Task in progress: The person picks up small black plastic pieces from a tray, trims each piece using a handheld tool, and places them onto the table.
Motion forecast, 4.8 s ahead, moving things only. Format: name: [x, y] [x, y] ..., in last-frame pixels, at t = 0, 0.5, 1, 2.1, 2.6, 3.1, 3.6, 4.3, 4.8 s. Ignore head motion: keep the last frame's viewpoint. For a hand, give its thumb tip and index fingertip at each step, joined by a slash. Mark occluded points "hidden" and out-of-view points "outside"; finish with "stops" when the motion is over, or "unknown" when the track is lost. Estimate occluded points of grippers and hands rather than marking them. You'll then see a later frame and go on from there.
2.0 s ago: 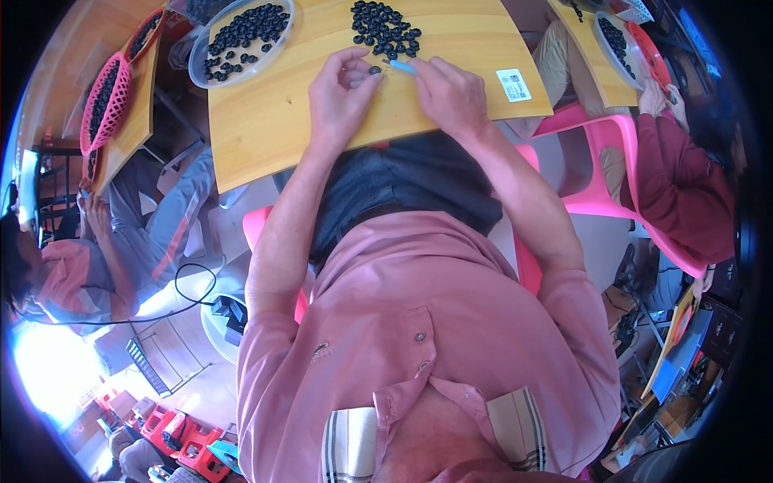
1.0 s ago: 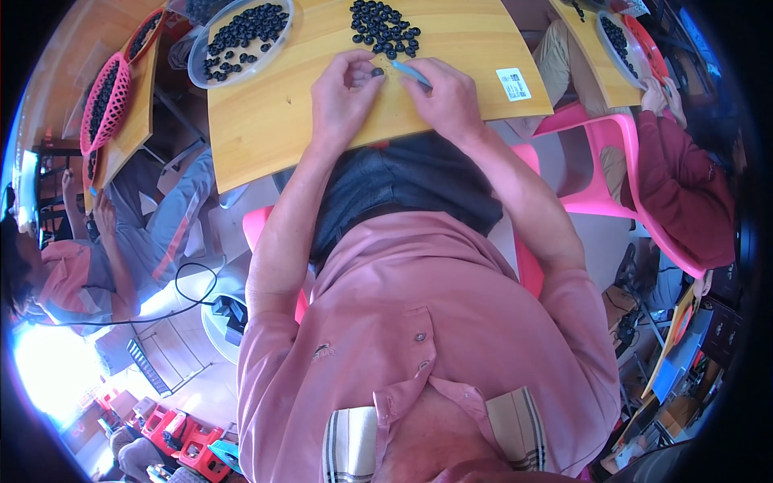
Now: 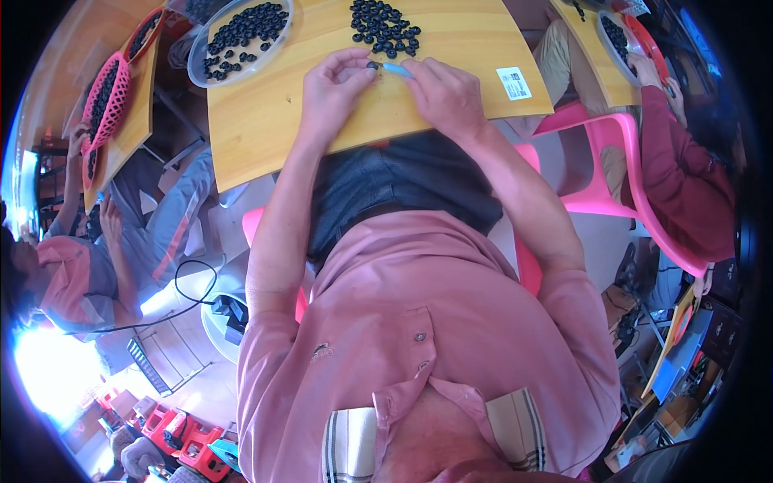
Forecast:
small black plastic piece: hidden hidden hidden hidden hidden [335, 51] [327, 53] [350, 70] [352, 69]
left hand: [371, 68]/[367, 52] [371, 71]/[368, 55] [370, 73]/[368, 60] [267, 24]/[263, 3] [348, 25]/outside [327, 54]/[335, 30] [338, 58]/[328, 51] [356, 75]/[349, 60] [357, 73]/[353, 64]

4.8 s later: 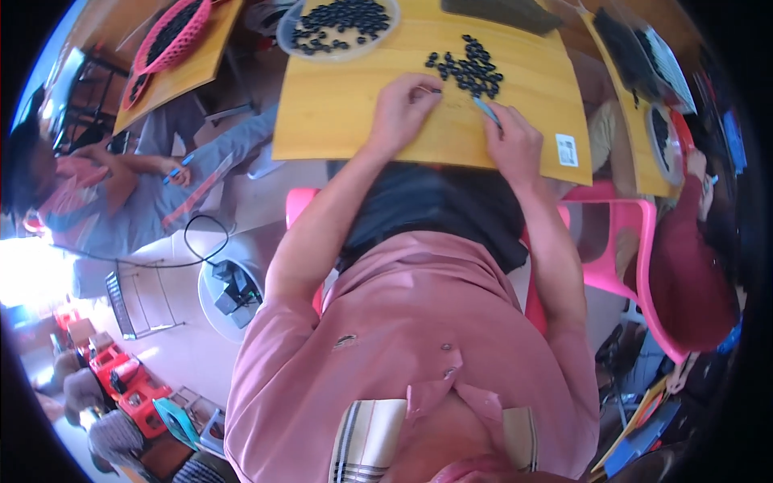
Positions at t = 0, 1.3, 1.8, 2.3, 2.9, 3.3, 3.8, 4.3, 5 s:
light blue trimming tool: [486, 110] [462, 112] [471, 106] [472, 107] [473, 108] [469, 110] [463, 112] [463, 112] [473, 107]
small black plastic piece: [435, 91] [445, 103] [446, 102] [445, 102] [440, 101] [439, 98] [445, 101] [447, 102] hidden
left hand: [438, 97]/[437, 87] [446, 110]/[442, 89] [448, 109]/[441, 83] [447, 109]/[446, 97] [446, 108]/[441, 95] [443, 103]/[444, 91] [447, 106]/[443, 90] [447, 107]/[443, 89] [401, 52]/[398, 42]
right hand: [489, 114]/[490, 105] [472, 119]/[474, 113] [481, 115]/[480, 105] stops

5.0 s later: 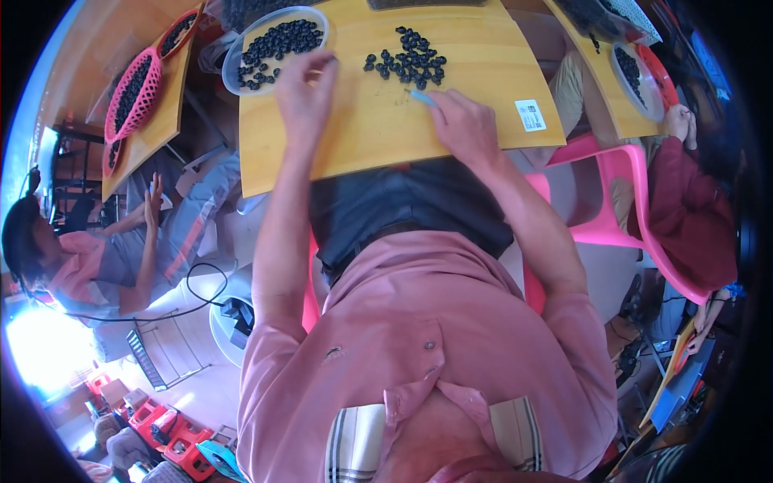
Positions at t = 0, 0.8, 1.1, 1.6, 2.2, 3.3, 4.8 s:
small black plastic piece: [368, 66] [368, 71] [367, 71] [387, 102] [391, 104] [393, 103] hidden
left hand: [335, 64]/[330, 55] [370, 75]/[365, 66] [369, 75]/[364, 65] [393, 107]/[385, 93] [394, 110]/[387, 91] [396, 111]/[389, 91] [370, 62]/[370, 49]
right hand: [432, 103]/[429, 96] [428, 106]/[429, 97] [430, 105]/[427, 98] [427, 108]/[427, 99] [424, 117]/[421, 107] [428, 107]/[429, 98] [426, 108]/[428, 101]

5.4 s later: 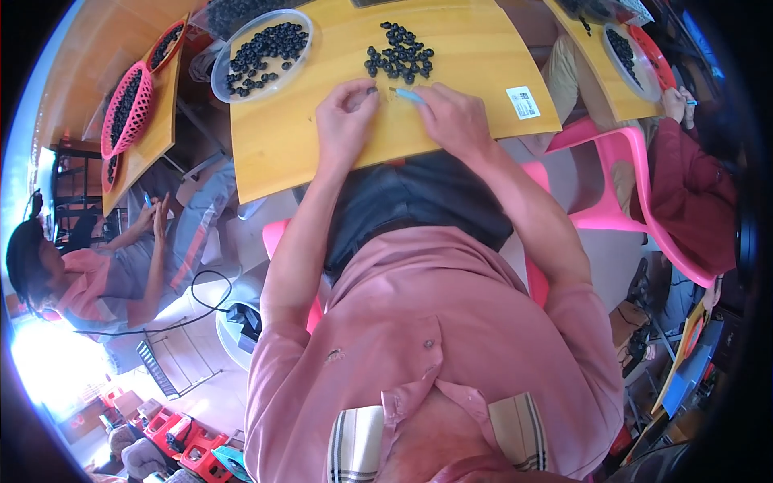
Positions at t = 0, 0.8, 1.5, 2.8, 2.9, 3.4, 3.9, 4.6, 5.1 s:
light blue trimming tool: [408, 95] [404, 99] [404, 98] [436, 92] [437, 94] [440, 108] [437, 117] [451, 117] [450, 117]
small black plastic piece: [371, 89] [385, 95] [387, 95] [380, 97] [381, 99] [381, 110] [385, 110] [406, 114] [402, 109]
left hand: [375, 96]/[370, 83] [389, 100]/[381, 85] [389, 101]/[379, 80] [384, 98]/[379, 90] [387, 100]/[381, 95] [388, 112]/[385, 106] [391, 115]/[389, 107] [406, 117]/[408, 109] [401, 115]/[404, 104]
right hand: [419, 101]/[416, 94] [419, 106]/[414, 95] [418, 107]/[414, 95] [439, 96]/[434, 85] [440, 97]/[435, 87] [441, 108]/[435, 98] [439, 117]/[432, 107] [452, 115]/[446, 106] [451, 116]/[444, 107]

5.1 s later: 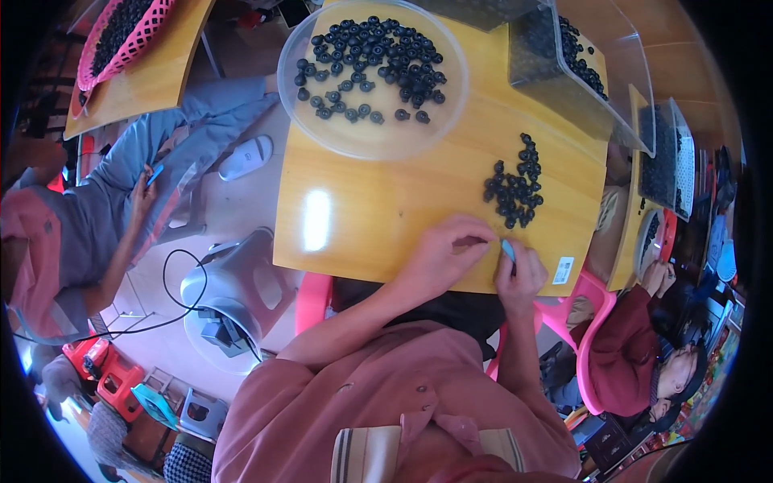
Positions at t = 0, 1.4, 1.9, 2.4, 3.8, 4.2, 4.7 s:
small black plastic piece: [486, 240] [474, 229] stops
left hand: [482, 246]/[490, 236] [472, 235]/[479, 226] [472, 232]/[480, 225] [469, 238]/[481, 228] [470, 234]/[481, 228] [471, 234]/[480, 228] [477, 239]/[483, 227]

